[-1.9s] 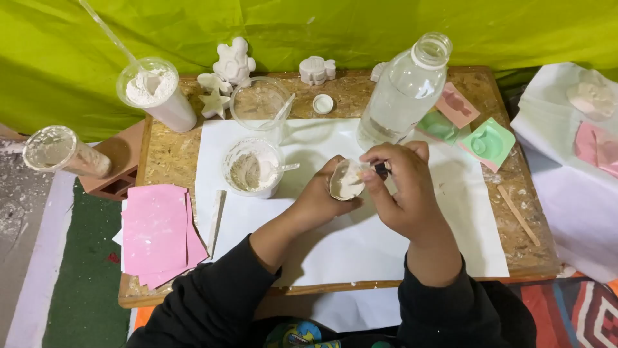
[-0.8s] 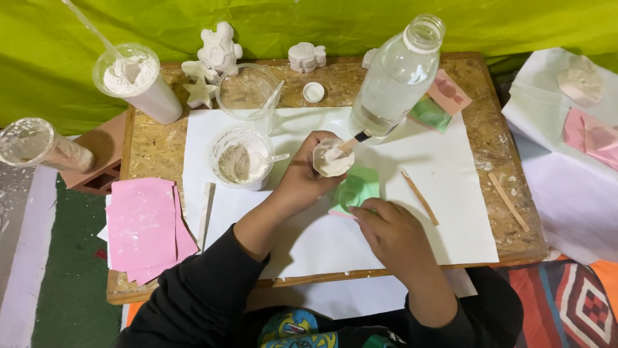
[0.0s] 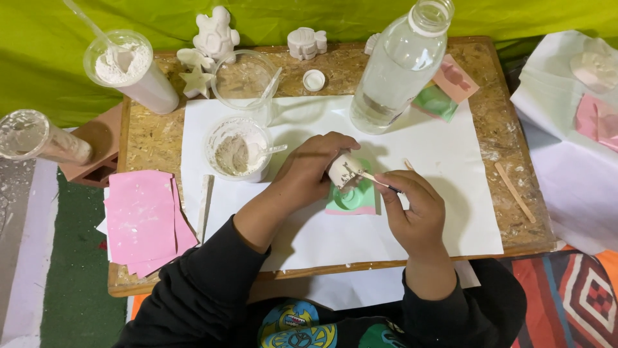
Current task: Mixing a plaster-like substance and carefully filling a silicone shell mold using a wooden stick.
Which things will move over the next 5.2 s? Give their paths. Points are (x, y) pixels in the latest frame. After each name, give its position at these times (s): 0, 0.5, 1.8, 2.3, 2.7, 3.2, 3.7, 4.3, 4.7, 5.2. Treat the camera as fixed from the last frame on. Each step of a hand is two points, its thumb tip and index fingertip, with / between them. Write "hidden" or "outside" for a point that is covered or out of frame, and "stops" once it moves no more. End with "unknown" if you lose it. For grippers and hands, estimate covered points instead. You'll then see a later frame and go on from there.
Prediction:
small plaster mixing cup: (344, 170) (345, 172) (353, 182) (353, 183) (353, 179) (355, 183) (358, 185) (361, 186) (357, 184) (351, 178)
wooden stick with black tape: (375, 180) (375, 189) (381, 191) (387, 196) (386, 194) (376, 204) (385, 207) (384, 196) stops
left hand: (339, 173)/(358, 142) (329, 173)/(346, 153) (334, 167)/(353, 163) (334, 164)/(352, 164) (335, 168)/(351, 161) (341, 159)/(352, 162) (341, 161)/(352, 165) (345, 162)/(355, 167) (342, 160)/(352, 164) (335, 157)/(346, 159)
right hand: (382, 184)/(377, 177) (391, 200)/(384, 196) (394, 197)/(386, 197) (411, 204)/(402, 204) (400, 205)/(395, 198) (380, 213)/(378, 203) (394, 214)/(391, 212) (390, 201)/(387, 195) (396, 207)/(394, 203) (407, 207)/(399, 204)

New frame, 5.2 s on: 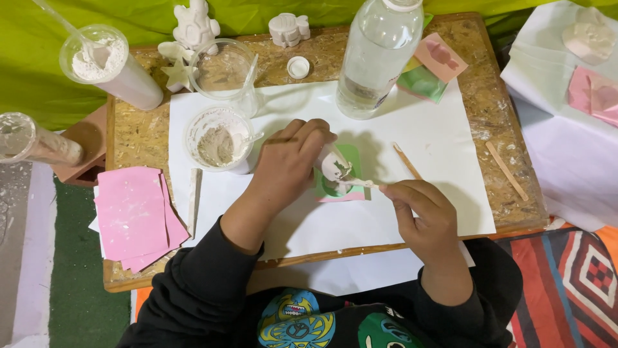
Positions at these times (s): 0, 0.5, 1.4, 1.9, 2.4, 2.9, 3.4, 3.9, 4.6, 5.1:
small plaster mixing cup: (334, 163) (331, 159) (321, 148) (323, 152) (326, 152) (322, 150) (327, 155) (328, 150) (323, 144) (315, 137)
wooden stick with black tape: (371, 186) (368, 182) (378, 180) (353, 157) (359, 159) (351, 161) (355, 164) (367, 162) (368, 173) (360, 184)
left hand: (318, 143)/(327, 144) (310, 149)/(325, 137) (306, 151)/(320, 126) (314, 150)/(324, 126) (318, 153)/(328, 128) (312, 149)/(320, 128) (319, 148)/(328, 131) (315, 145)/(326, 129) (305, 142)/(321, 123) (306, 133)/(307, 110)
right hand: (393, 191)/(384, 188) (388, 188)/(379, 189) (409, 189)/(401, 190) (373, 162)/(357, 158) (384, 172)/(364, 166) (371, 171)/(355, 163) (369, 172)/(364, 168) (383, 165)/(377, 163) (399, 175)/(388, 173) (372, 195)/(372, 188)

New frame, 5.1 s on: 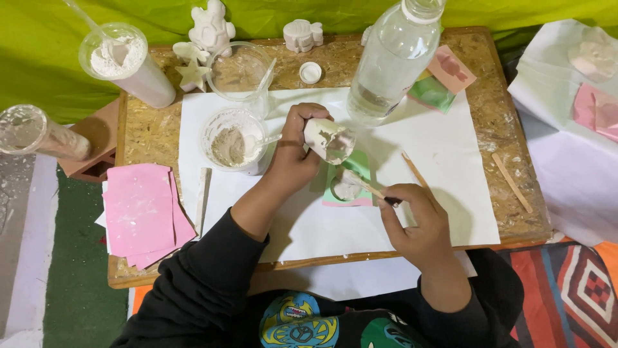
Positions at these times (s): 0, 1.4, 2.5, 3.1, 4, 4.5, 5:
small plaster mixing cup: (328, 140) (330, 141) (337, 159) (335, 159) (337, 141) (334, 139) (324, 128)
wooden stick with black tape: (372, 189) (367, 187) (365, 161) (371, 176) (354, 187) (361, 183) (388, 173)
left hand: (319, 137)/(322, 114) (335, 149)/(334, 120) (342, 160)/(346, 138) (345, 163)/(339, 132) (317, 146)/(327, 122) (311, 136)/(324, 119) (313, 142)/(311, 113)
right hand: (384, 200)/(384, 193) (382, 196)/(375, 199) (384, 168)/(381, 168) (392, 181)/(381, 184) (368, 200)/(366, 196) (378, 197)/(382, 202) (412, 195)/(412, 200)

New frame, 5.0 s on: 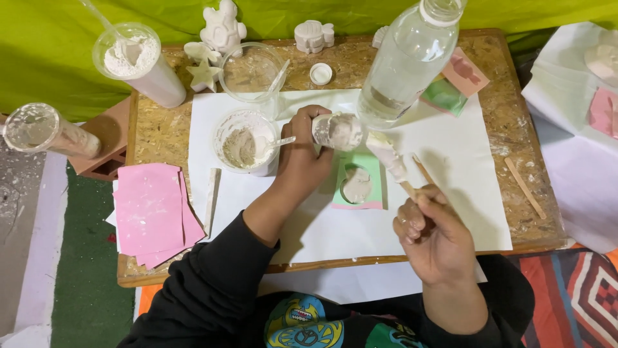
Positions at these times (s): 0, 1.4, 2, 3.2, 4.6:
small plaster mixing cup: (337, 131) (319, 123) stops
wooden stick with black tape: (400, 177) (372, 170) (365, 164) (360, 159) (352, 153)
plain wooden stick: (425, 173) (425, 173) (415, 165) (386, 171) (384, 187)
left hand: (324, 144)/(324, 115) (318, 161)/(300, 111) (368, 169)/(368, 162) (366, 161)/(365, 157) (346, 143)/(346, 140)
right hand: (424, 200)/(425, 205) (387, 169)/(377, 163) (398, 171)/(397, 149) (404, 173)/(406, 175) (404, 194)/(406, 195)

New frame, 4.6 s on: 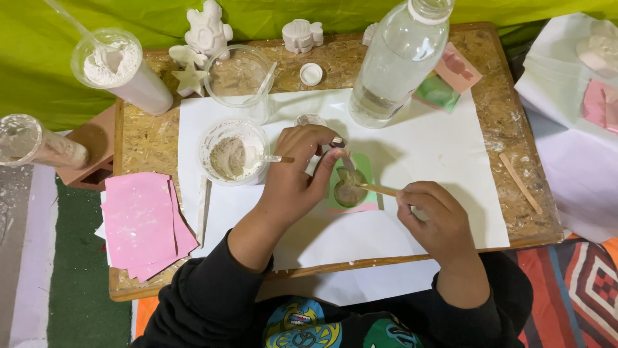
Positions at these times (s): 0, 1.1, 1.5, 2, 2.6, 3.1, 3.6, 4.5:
left hand: (337, 147)/(337, 144) (350, 157)/(340, 156) (340, 152)/(331, 152) (342, 153)/(331, 156) (342, 158)/(332, 161) (347, 154)/(343, 132) (356, 160)/(356, 147) (356, 163)/(349, 155)
right hand: (399, 195)/(400, 197) (382, 202)/(382, 202) (385, 200)/(384, 199) (387, 200)/(382, 202) (407, 202)/(404, 204) (403, 203)/(407, 198) (394, 189)/(389, 188) (394, 184)/(393, 186)

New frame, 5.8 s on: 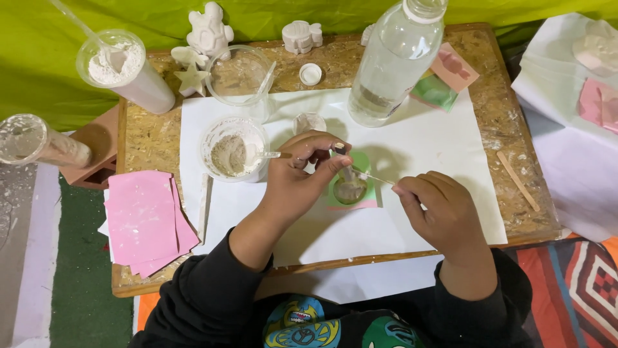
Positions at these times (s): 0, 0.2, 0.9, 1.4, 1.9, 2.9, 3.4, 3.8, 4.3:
wooden stick with black tape: (345, 164) (345, 164) (344, 167) (345, 169) (346, 167) (342, 166) (345, 168) (353, 203) (342, 194)
plain wooden stick: (378, 179) (374, 182) (376, 184) (377, 185) (384, 178) (373, 189) (394, 192) (383, 185) (395, 178)
left hand: (351, 158)/(343, 152) (353, 160)/(345, 154) (352, 160)/(348, 157) (353, 163)/(348, 160) (350, 158)/(344, 155) (345, 156)/(330, 159) (350, 161)/(336, 165) (368, 200)/(361, 204) (352, 194)/(351, 193)
right hand: (396, 186)/(397, 190) (392, 189)/(391, 192) (395, 190)/(394, 192) (393, 191)/(393, 190) (400, 188)/(397, 190) (387, 198)/(387, 197) (413, 201)/(406, 202) (401, 189)/(395, 189) (410, 182)/(408, 184)

